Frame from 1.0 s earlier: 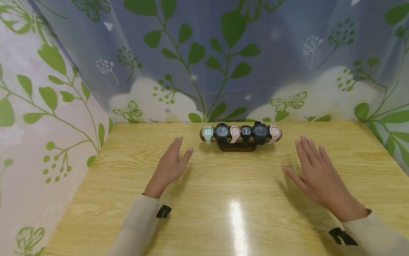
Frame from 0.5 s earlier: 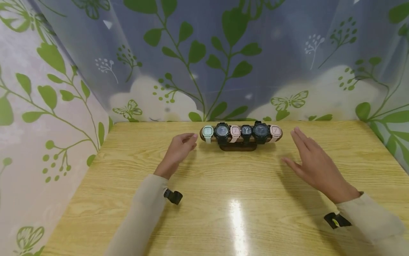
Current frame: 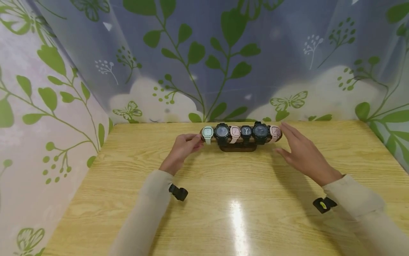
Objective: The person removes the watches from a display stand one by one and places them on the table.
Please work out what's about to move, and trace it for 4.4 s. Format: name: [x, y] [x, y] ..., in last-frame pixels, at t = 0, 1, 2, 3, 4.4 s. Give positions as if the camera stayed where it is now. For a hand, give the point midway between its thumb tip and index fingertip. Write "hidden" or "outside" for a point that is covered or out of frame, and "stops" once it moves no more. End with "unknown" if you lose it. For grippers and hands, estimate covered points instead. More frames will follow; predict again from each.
pink watch: [275, 133] [275, 133] [275, 133] [281, 135] [280, 156]
right hand: [274, 137] [267, 132] [266, 133] [272, 133] [278, 154]

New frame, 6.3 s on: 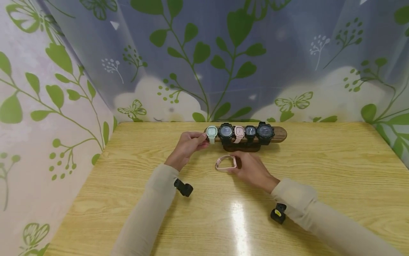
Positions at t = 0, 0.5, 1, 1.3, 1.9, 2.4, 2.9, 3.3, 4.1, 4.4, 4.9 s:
chunky black watch: [265, 132] [265, 132] [265, 132] [265, 132] [265, 132] [265, 132] [264, 133] [263, 132] [274, 133] [280, 133] [292, 135]
right hand: [228, 161] [227, 162] [234, 161] [249, 159] [280, 147] [273, 136] [260, 134] [258, 133] [270, 133] [276, 134] [286, 135]

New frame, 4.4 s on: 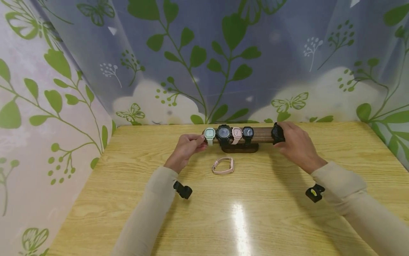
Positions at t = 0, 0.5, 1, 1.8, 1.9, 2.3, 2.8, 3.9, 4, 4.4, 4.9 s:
chunky black watch: [277, 134] [288, 135] [292, 144] [273, 160] [270, 163] [259, 165] [252, 164] [247, 164] stops
right hand: [273, 134] [283, 135] [286, 143] [268, 158] [265, 159] [257, 161] [251, 160] [248, 161] [248, 161] [257, 159] [272, 155]

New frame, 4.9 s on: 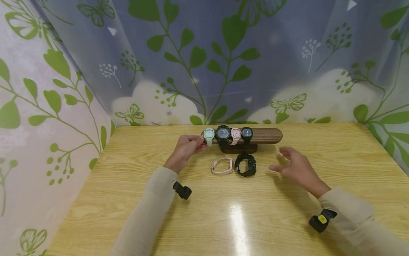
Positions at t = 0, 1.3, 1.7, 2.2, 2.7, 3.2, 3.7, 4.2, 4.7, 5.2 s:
slim black watch: [247, 135] [247, 135] [246, 134] [246, 134] [252, 134] [261, 135] [271, 135] [279, 134] [286, 138] [285, 149]
right hand: [271, 155] [250, 132] [241, 134] [241, 135] [246, 135] [255, 135] [264, 135] [270, 135] [277, 138] [277, 147]

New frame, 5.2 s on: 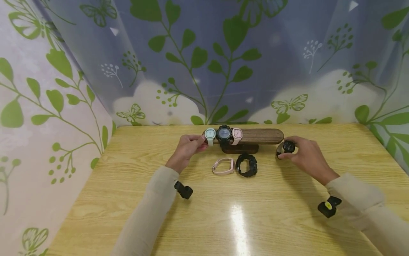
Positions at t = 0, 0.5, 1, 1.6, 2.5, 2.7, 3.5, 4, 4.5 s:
slim black watch: [286, 149] [279, 159] [275, 162] [270, 165] stops
right hand: [278, 147] [273, 155] [271, 160] [269, 163] [269, 162] [271, 158] [276, 136] stops

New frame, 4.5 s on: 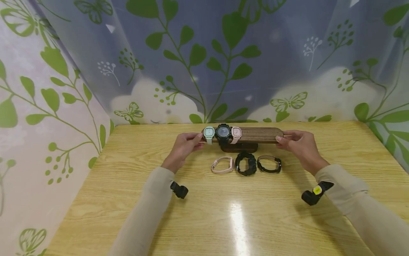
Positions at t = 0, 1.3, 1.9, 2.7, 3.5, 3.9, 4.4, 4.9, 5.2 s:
mint green watch: [209, 134] [209, 133] [209, 132] [208, 132] [198, 133] [196, 139] [207, 149] [233, 159] [248, 165]
left hand: [203, 135] [213, 132] [214, 133] [213, 133] [203, 134] [202, 140] [210, 149] [234, 160] [246, 165]

